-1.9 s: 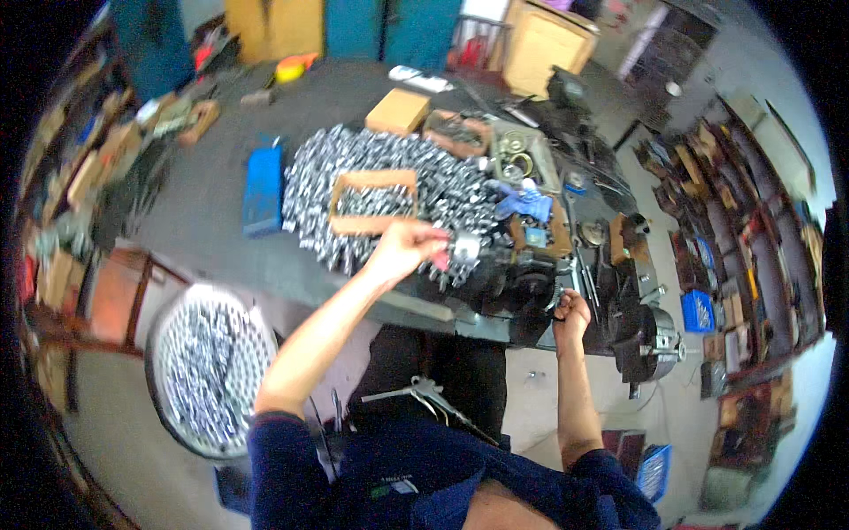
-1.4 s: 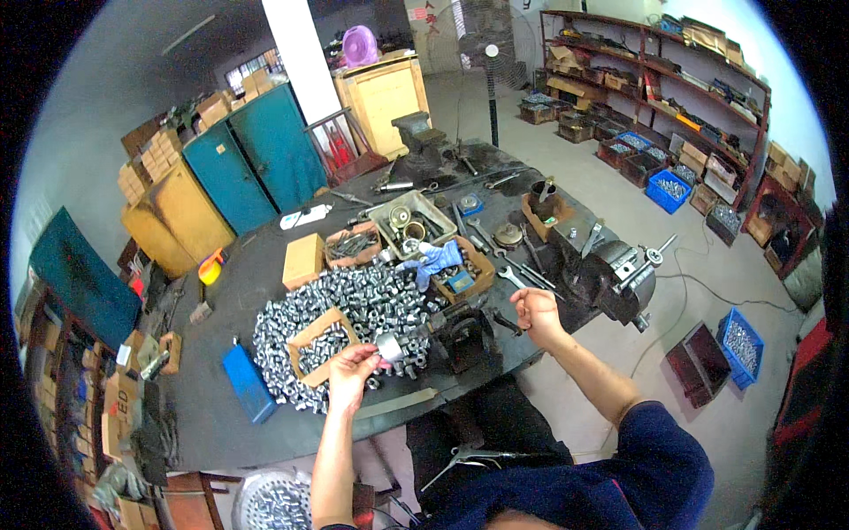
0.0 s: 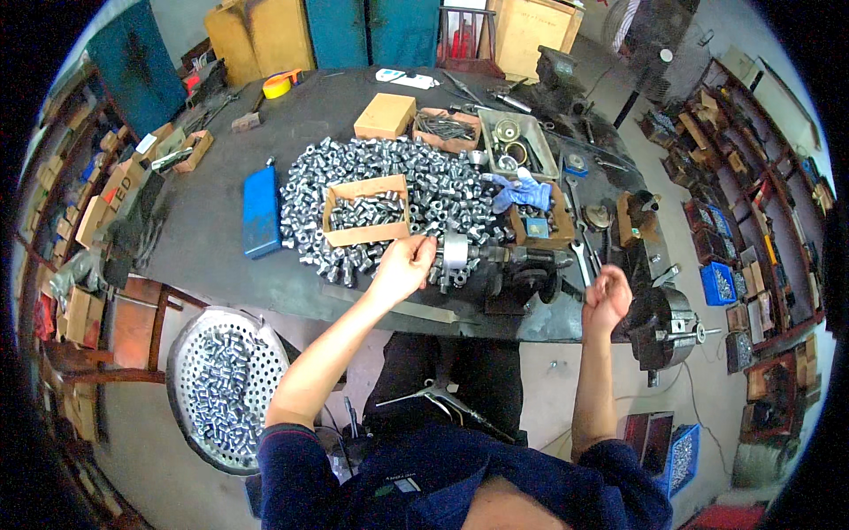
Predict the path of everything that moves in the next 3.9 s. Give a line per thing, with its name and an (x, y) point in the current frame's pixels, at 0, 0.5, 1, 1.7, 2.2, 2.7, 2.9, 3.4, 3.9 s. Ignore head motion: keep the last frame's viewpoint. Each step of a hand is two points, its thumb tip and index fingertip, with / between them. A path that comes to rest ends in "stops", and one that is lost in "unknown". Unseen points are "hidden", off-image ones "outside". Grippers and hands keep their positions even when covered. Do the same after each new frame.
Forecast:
black hand crank: (585, 282) (572, 281) (572, 294) (566, 294) (566, 292) (588, 268) (587, 243) (567, 291) (579, 240)
small steel fitting: (436, 250) (370, 203) hidden hidden hidden hidden hidden hidden hidden
small steel fitting: hidden hidden hidden (343, 275) (439, 243) stops
left hand: (436, 240)/(428, 264) (375, 200)/(367, 198) (245, 357)/(239, 360) (344, 286)/(342, 273) (435, 246)/(438, 241) (439, 250)/(442, 242) (439, 251)/(443, 243) (442, 253)/(444, 244) (437, 241)/(435, 260)
right hand: (620, 273)/(605, 269) (584, 268)/(575, 265) (587, 273)/(579, 269) (587, 277)/(579, 276) (583, 283)/(576, 277) (613, 269)/(599, 269) (615, 231)/(604, 227) (581, 274)/(573, 273) (607, 220)/(597, 218)

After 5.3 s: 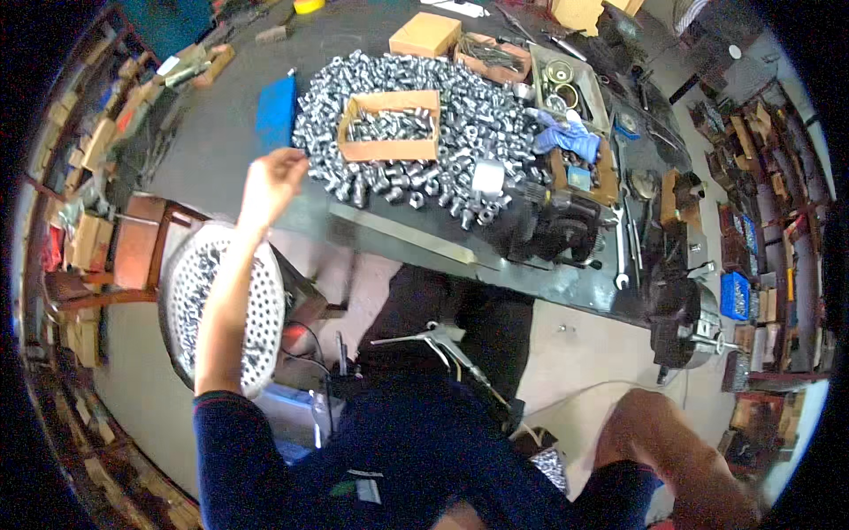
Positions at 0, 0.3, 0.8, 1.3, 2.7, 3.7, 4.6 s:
left hand: (299, 184)/(301, 180) (258, 202)/(257, 200) (242, 232)/(243, 233) (239, 244)/(239, 244) (228, 278)/(229, 278) (251, 318)/(246, 312) (235, 298)/(230, 298)

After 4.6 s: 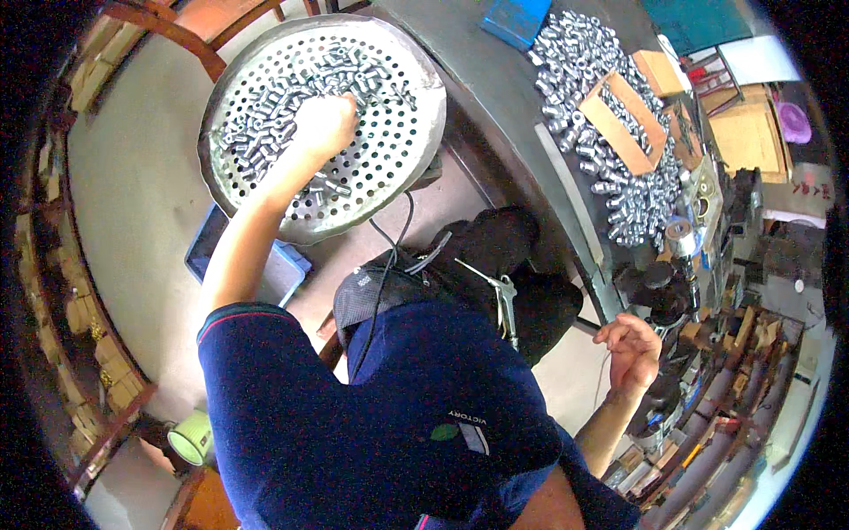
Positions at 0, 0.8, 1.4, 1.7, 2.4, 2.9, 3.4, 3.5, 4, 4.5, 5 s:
black hand crank: (680, 313) (680, 313) (680, 313) (644, 326) (644, 325) (660, 315) (681, 332) (686, 324) (661, 311) (681, 299) (661, 307)
small steel fitting: hidden (355, 118) (395, 97) (623, 180) (667, 223) (664, 222) stops
left hand: (349, 117)/(343, 111) (356, 124)/(347, 116) (394, 102)/(400, 98) (626, 178)/(622, 177) (667, 221)/(667, 220) (666, 219)/(665, 219) (669, 218)/(658, 222) (670, 212)/(651, 213) (674, 214)/(654, 212) (669, 207)/(646, 203) (670, 206)/(647, 208)
right hand: (654, 371)/(621, 314) (648, 368)/(620, 316) (631, 363)/(624, 339) (654, 345)/(647, 333) (662, 337)/(660, 322) (662, 321)/(659, 311) (687, 352)/(685, 340) (703, 343)/(702, 331) (661, 316)/(659, 307) (701, 301)/(700, 292) (670, 303)/(668, 298)

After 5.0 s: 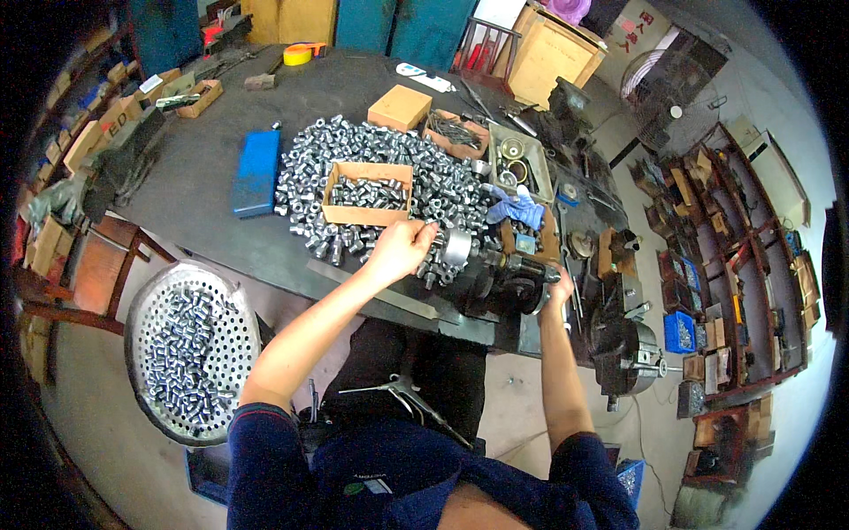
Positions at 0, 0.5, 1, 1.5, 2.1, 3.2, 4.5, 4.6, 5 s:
black hand crank: (550, 278) (552, 320) (542, 305) (544, 307) (541, 310) (571, 277) (560, 304) (546, 303) (567, 281)
small steel fitting: hidden hidden hidden (211, 334) (276, 279) (441, 241) (437, 242) (438, 242) (387, 190)
left hand: (434, 226)/(421, 247) (335, 195)/(329, 180) (198, 345)/(192, 341) (212, 340)/(206, 336) (273, 282)/(275, 271) (438, 238)/(438, 239) (433, 231)/(424, 246) (432, 232)/(426, 250) (386, 181)/(378, 190)
right hand: (557, 267)/(552, 265) (584, 309)/(578, 304) (564, 293)/(557, 288) (565, 298)/(560, 291) (563, 298)/(557, 296) (601, 267)/(590, 260) (596, 299)/(586, 294) (569, 301)/(561, 299) (601, 261)/(592, 256)

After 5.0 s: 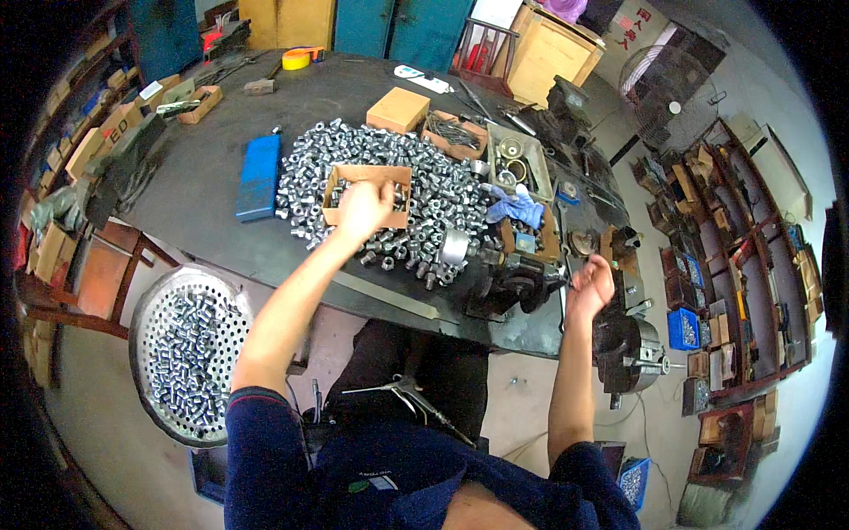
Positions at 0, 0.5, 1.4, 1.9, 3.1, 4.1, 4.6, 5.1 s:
black hand crank: (569, 282) (552, 301) (544, 311) (545, 310) (561, 279) (549, 310) (565, 280) (552, 301)
small steel fitting: hidden hidden (218, 328) (366, 264) (446, 244) (438, 245) hidden hidden
left hand: (389, 184)/(381, 193) (225, 290)/(229, 275) (216, 334)/(216, 326) (360, 270)/(364, 260) (445, 238)/(436, 248) (437, 234)/(428, 253) (341, 193)/(336, 183) (207, 329)/(206, 329)
right hand: (603, 262)/(594, 257) (563, 289)/(557, 285) (563, 298)/(558, 294) (564, 299)/(558, 295) (566, 260)/(561, 257) (570, 303)/(566, 300) (599, 261)/(591, 256) (561, 285)/(554, 281)

